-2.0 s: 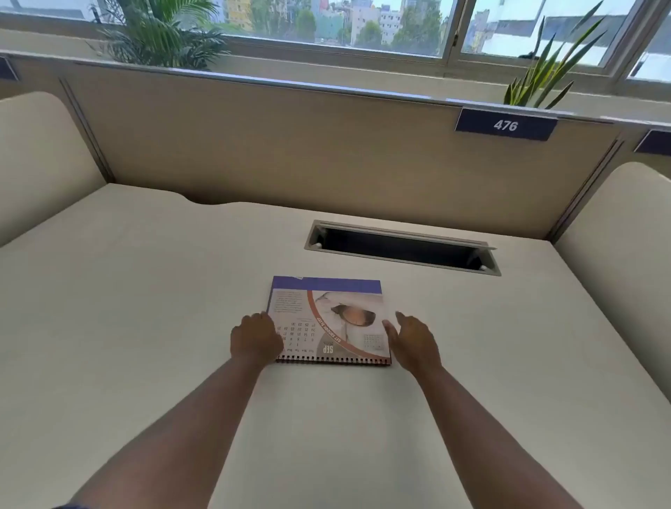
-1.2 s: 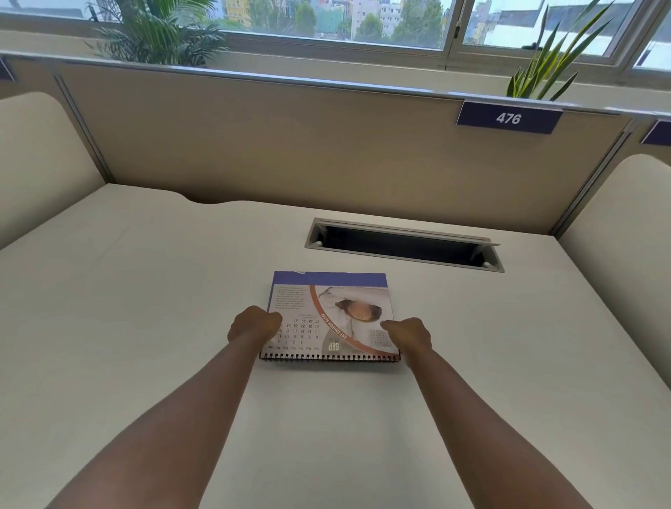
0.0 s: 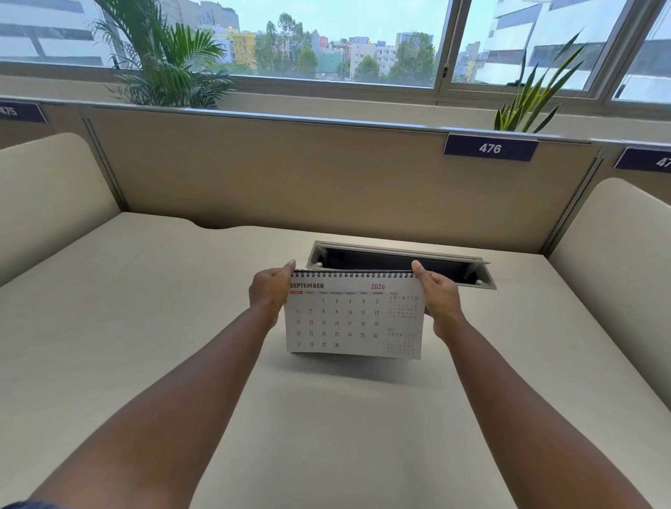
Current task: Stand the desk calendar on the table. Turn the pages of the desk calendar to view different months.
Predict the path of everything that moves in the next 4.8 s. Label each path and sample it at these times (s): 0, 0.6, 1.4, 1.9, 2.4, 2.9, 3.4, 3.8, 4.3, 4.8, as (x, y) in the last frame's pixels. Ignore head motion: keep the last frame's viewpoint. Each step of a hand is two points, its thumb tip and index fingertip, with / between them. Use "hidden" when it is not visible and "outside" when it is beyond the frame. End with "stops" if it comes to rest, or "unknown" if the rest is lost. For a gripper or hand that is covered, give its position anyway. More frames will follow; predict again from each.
left hand: (289, 260)/(293, 283) (297, 255)/(301, 279) (299, 256)/(303, 286) (299, 259)/(306, 285) (300, 260)/(308, 288) (300, 263)/(310, 290) (309, 265)/(313, 290) (309, 265)/(313, 291) (284, 254)/(310, 288) (301, 259)/(313, 287)
right hand: (412, 261)/(413, 284) (418, 270)/(412, 291) (415, 300)/(421, 307) (414, 307)/(423, 313) (406, 312)/(421, 327) (409, 313)/(428, 328) (418, 315)/(437, 318) (418, 307)/(440, 300) (437, 265)/(422, 256) (443, 231)/(426, 237)

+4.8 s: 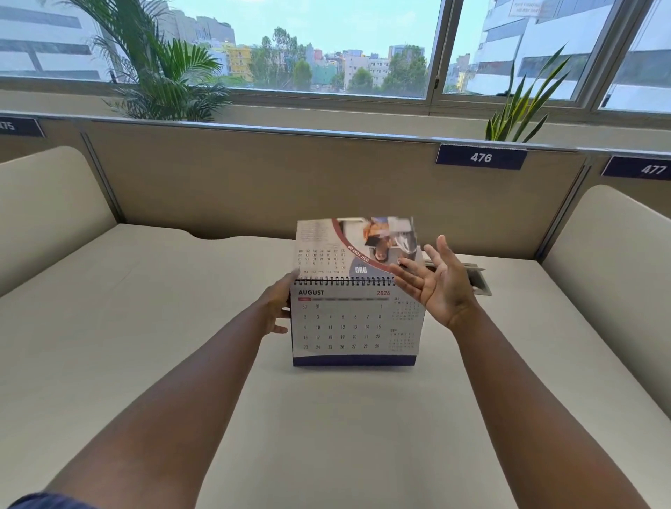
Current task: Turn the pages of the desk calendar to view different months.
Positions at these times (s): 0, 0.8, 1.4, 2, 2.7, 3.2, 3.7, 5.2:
left hand: (297, 269)/(310, 296) (302, 270)/(310, 298) (301, 271)/(308, 299) (298, 271)/(311, 304) (296, 267)/(305, 302) (300, 273)/(307, 301) (302, 272)/(307, 301) (275, 265)/(306, 304)
right hand: (436, 239)/(420, 245) (418, 322)/(424, 313) (414, 327)/(425, 325) (424, 295)/(404, 307) (438, 258)/(403, 261) (422, 332)/(422, 326) (415, 332)/(422, 332) (458, 278)/(405, 293)

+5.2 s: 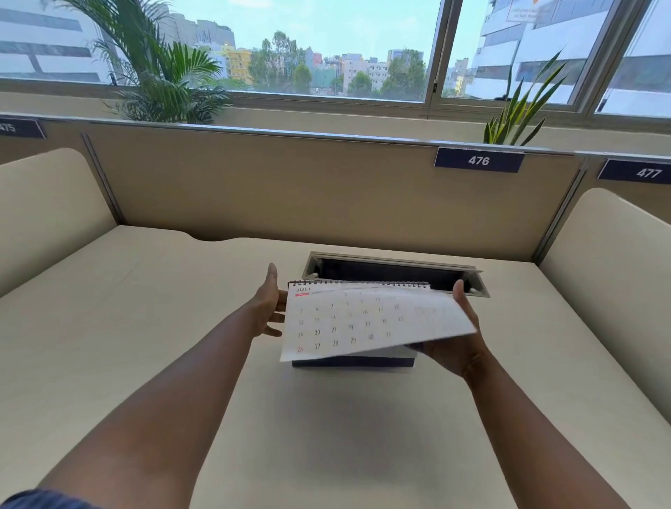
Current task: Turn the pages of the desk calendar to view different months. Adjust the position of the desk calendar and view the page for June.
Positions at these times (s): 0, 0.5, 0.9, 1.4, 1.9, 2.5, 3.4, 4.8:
spiral-bound desk calendar: (361, 323) (354, 321) (356, 324) (360, 329) (364, 336) (364, 334) (421, 320) (433, 326)
left hand: (275, 266)/(305, 305) (278, 265)/(301, 304) (301, 278)/(306, 305) (298, 275)/(311, 302) (330, 339)/(320, 336) (328, 358)/(313, 349) (391, 302)/(381, 307) (390, 304)/(380, 318)
right hand: (456, 279)/(404, 294) (440, 259)/(395, 260) (399, 294)/(400, 279) (404, 325)/(408, 322) (396, 340)/(397, 338) (395, 338)/(393, 345) (461, 331)/(465, 322) (472, 342)/(465, 349)

